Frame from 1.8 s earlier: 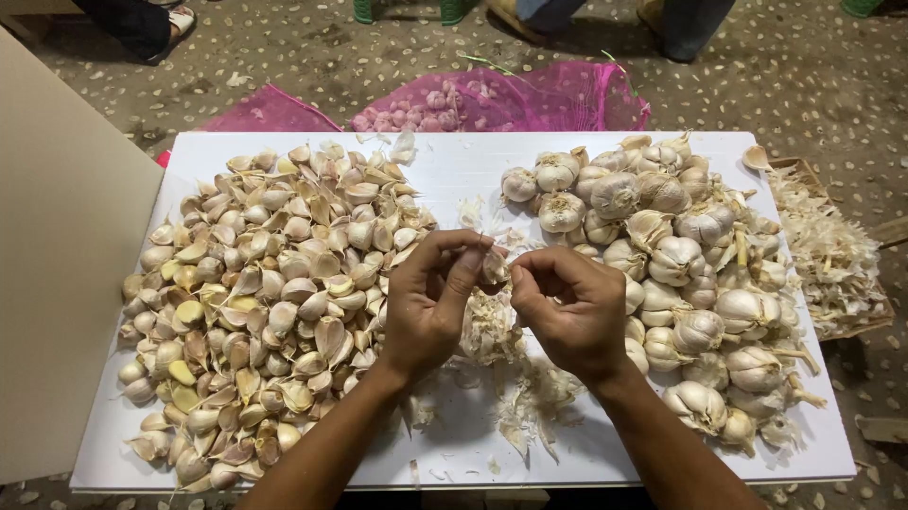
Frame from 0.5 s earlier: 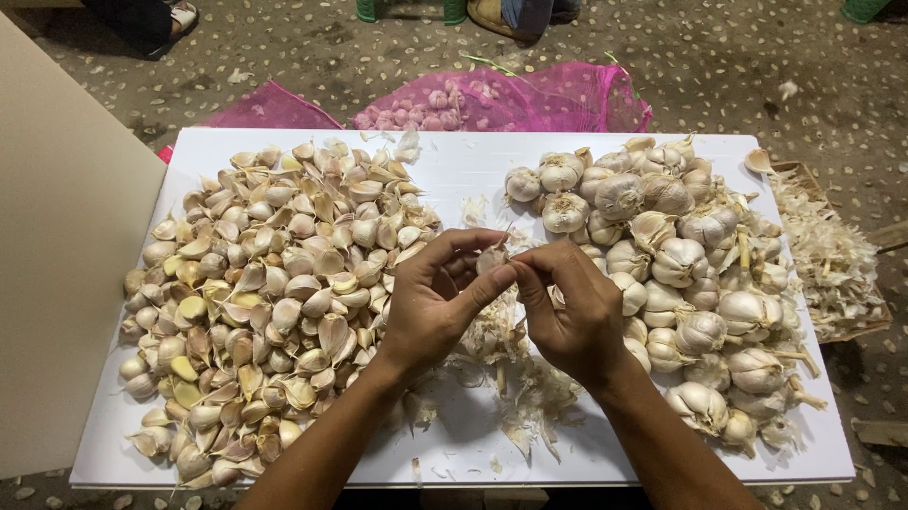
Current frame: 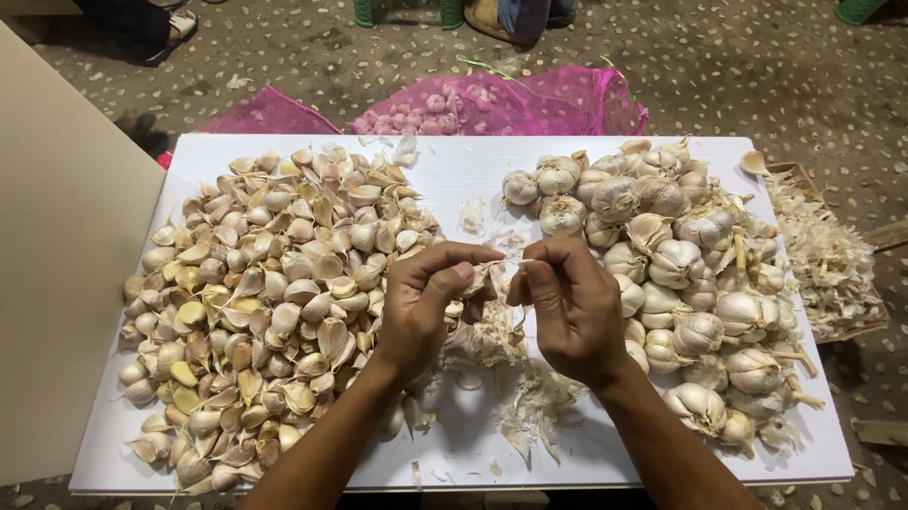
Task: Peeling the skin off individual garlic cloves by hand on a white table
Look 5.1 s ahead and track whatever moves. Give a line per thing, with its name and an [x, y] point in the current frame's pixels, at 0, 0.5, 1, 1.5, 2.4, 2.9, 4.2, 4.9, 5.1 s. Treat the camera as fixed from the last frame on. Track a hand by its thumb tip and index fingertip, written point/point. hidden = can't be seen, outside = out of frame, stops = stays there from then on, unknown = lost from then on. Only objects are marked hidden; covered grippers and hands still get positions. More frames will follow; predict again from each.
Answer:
garlic clove: [482, 276] [465, 268] [484, 256] [492, 261] [497, 270] [477, 264] [503, 260] [476, 243] [485, 249]
left hand: [468, 265]/[496, 258] [470, 252]/[483, 264] [492, 263]/[491, 248] [490, 259]/[482, 247] [485, 264]/[506, 243] [456, 257]/[487, 224] [501, 272]/[499, 246] [476, 250]/[465, 227] [479, 254]/[467, 249]
right hand: [531, 262]/[518, 276] [547, 255]/[540, 283] [511, 263]/[510, 261] [499, 274]/[499, 254] [519, 278]/[504, 296] [526, 274]/[540, 321] [547, 249]/[526, 266] [495, 273]/[510, 244] [493, 271]/[494, 246]

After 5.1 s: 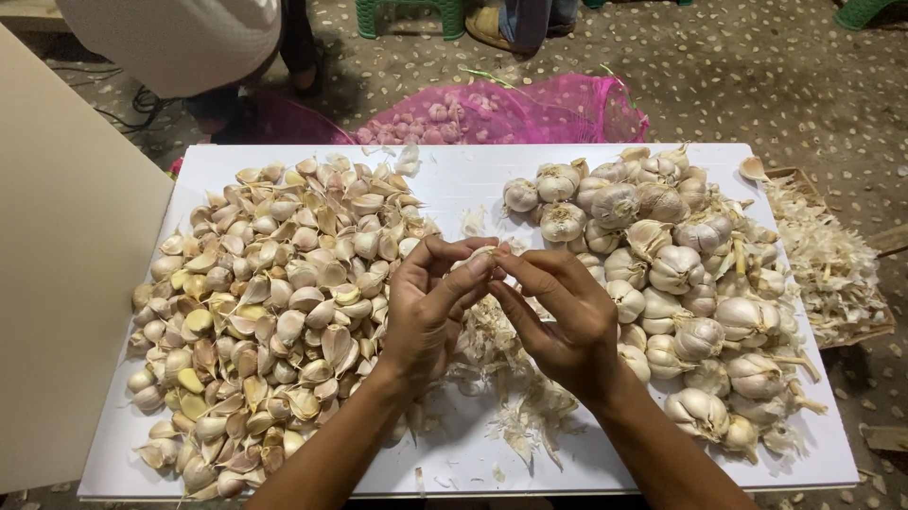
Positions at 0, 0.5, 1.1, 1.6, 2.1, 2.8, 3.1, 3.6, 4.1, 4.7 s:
garlic clove: [485, 256] [495, 264] [482, 262] [501, 274] [495, 282] [496, 278] [500, 284] [493, 278] [518, 286] hidden
left hand: [480, 262]/[468, 257] [490, 271]/[477, 254] [462, 255]/[474, 239] [503, 280]/[508, 259] [479, 268]/[504, 260] [488, 265]/[507, 252] [497, 275]/[519, 259] [489, 276]/[485, 220] [518, 293]/[503, 269] [373, 278]/[372, 251]
right hand: [492, 278]/[493, 254] [504, 280]/[507, 277] [494, 281]/[502, 276] [515, 278]/[511, 290] [530, 284]/[527, 300] [518, 275]/[518, 279] [525, 275]/[515, 292] [542, 263]/[519, 226] [536, 264]/[531, 284] [521, 275]/[545, 295]

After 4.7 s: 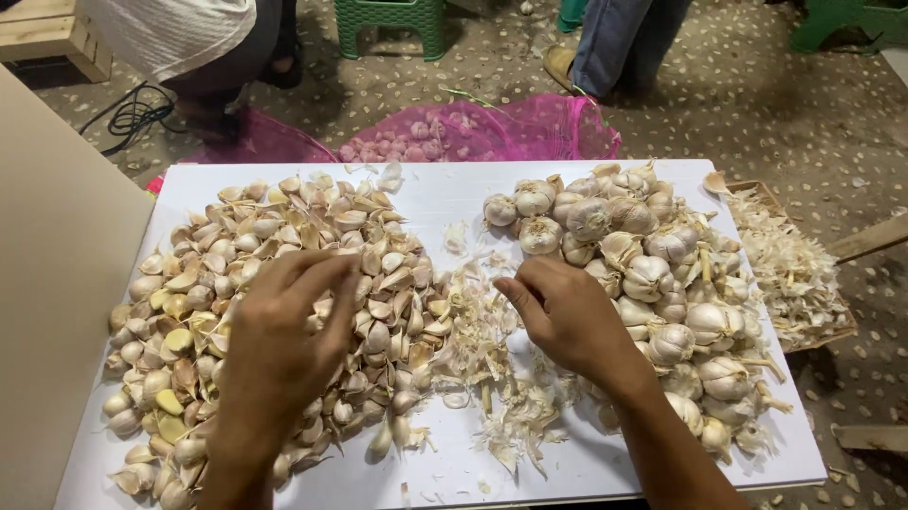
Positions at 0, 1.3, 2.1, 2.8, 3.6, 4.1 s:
garlic bulb: [587, 220] [492, 257] [509, 282] [502, 294] [491, 303] [499, 281]
left hand: [357, 291]/[356, 265] [488, 252]/[494, 215] [501, 297]/[511, 259] [483, 289]/[503, 274] [451, 278]/[497, 279] [460, 238]/[467, 240]
right hand: [502, 286]/[525, 305] [491, 284]/[509, 210] [515, 303]/[494, 264] [526, 278]/[483, 277] [533, 283]/[482, 289] [558, 260]/[501, 254]

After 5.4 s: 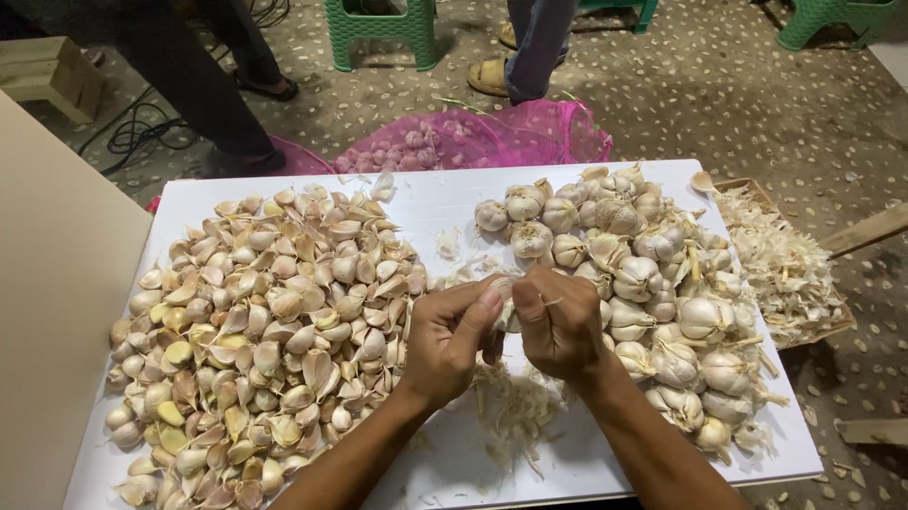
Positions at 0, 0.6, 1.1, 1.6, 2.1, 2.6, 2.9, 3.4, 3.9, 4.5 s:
garlic bulb: [504, 300] [505, 296] [494, 301] [468, 302] [441, 289] [442, 301] [434, 290] [431, 292] [437, 296] [429, 293]
garlic clove: hidden hidden hidden hidden [482, 276] [502, 270] [512, 259] [494, 269] [509, 265] [491, 279]
left hand: [490, 295]/[515, 286] [498, 299]/[514, 256] [546, 336]/[493, 303] [510, 318]/[498, 290] [488, 298]/[460, 281] [491, 291]/[482, 296] [489, 272]/[477, 293] [486, 273]/[482, 273] [483, 279]/[471, 296] [486, 275]/[490, 264]
right hand: [519, 288]/[522, 316] [546, 269]/[533, 315] [518, 258]/[504, 311] [533, 255]/[527, 301] [514, 306]/[485, 247] [525, 273]/[506, 246] [525, 266]/[526, 246] [508, 272]/[504, 259] [528, 272]/[507, 249] [487, 293]/[501, 268]

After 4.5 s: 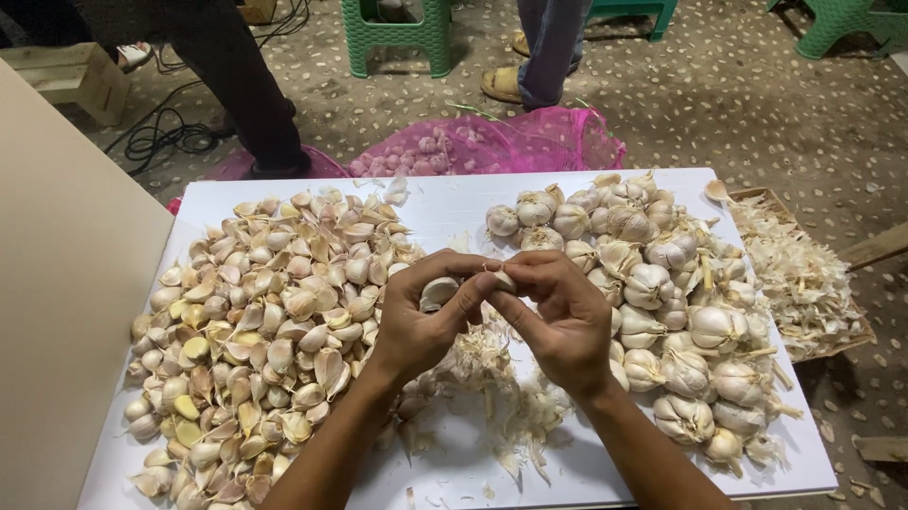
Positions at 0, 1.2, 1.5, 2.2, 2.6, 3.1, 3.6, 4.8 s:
garlic bulb: [440, 293] [446, 308] [441, 307] [429, 304] [425, 301] [420, 296] [427, 296] [447, 295]
garlic clove: [501, 280] [497, 279] [498, 290] [488, 274] [505, 285] [488, 286] [477, 282] [498, 267]
left hand: [496, 276]/[500, 266] [490, 278]/[497, 276] [488, 283]/[499, 287] [474, 272]/[478, 265] [485, 287]/[503, 291] [478, 282]/[485, 280] [452, 262]/[465, 267] [493, 279]/[494, 242]
right hand: [496, 295]/[511, 271] [500, 286]/[496, 269] [500, 290]/[492, 287] [506, 291]/[505, 268] [510, 281]/[508, 281] [525, 280]/[515, 231] [496, 302]/[488, 303] [509, 292]/[508, 306]

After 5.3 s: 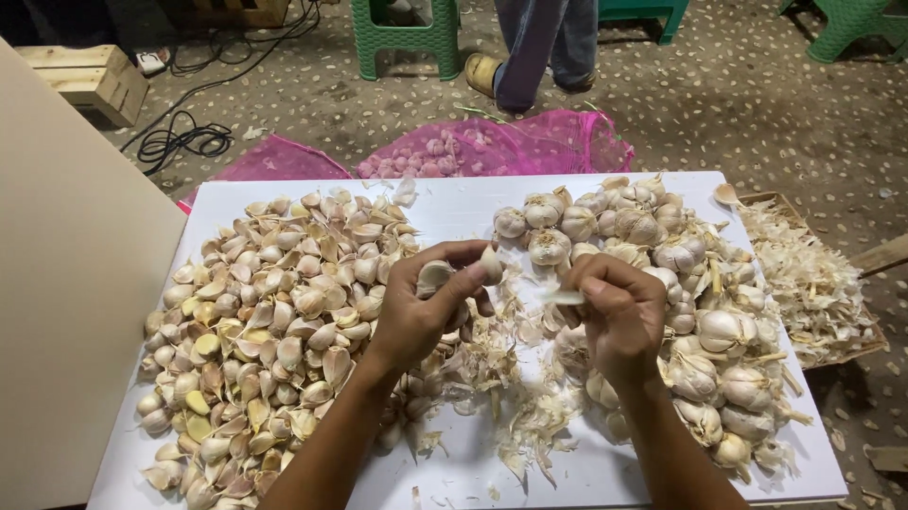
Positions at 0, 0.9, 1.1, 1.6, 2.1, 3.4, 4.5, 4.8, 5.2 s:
garlic bulb: [434, 280] [450, 293] [448, 294] [462, 301] [466, 301] [425, 287] [473, 261] [484, 264] [493, 265]
garlic clove: [490, 266] [498, 267] [497, 269] [507, 273] [507, 278] [488, 248] hidden hidden hidden
left hand: [479, 270]/[488, 249] [486, 269]/[500, 249] [490, 268]/[504, 249] [506, 289]/[508, 245] [506, 294]/[511, 265] [450, 264]/[480, 294] [472, 266]/[467, 246] [482, 267]/[483, 243] [484, 266]/[484, 246]
right hand: [591, 281]/[585, 306] [510, 278]/[510, 274] [509, 285]/[518, 280] [532, 285]/[529, 293] [539, 297]/[534, 300] [495, 264]/[490, 239] [485, 271]/[476, 245] [496, 272]/[479, 254] [494, 275]/[482, 245]

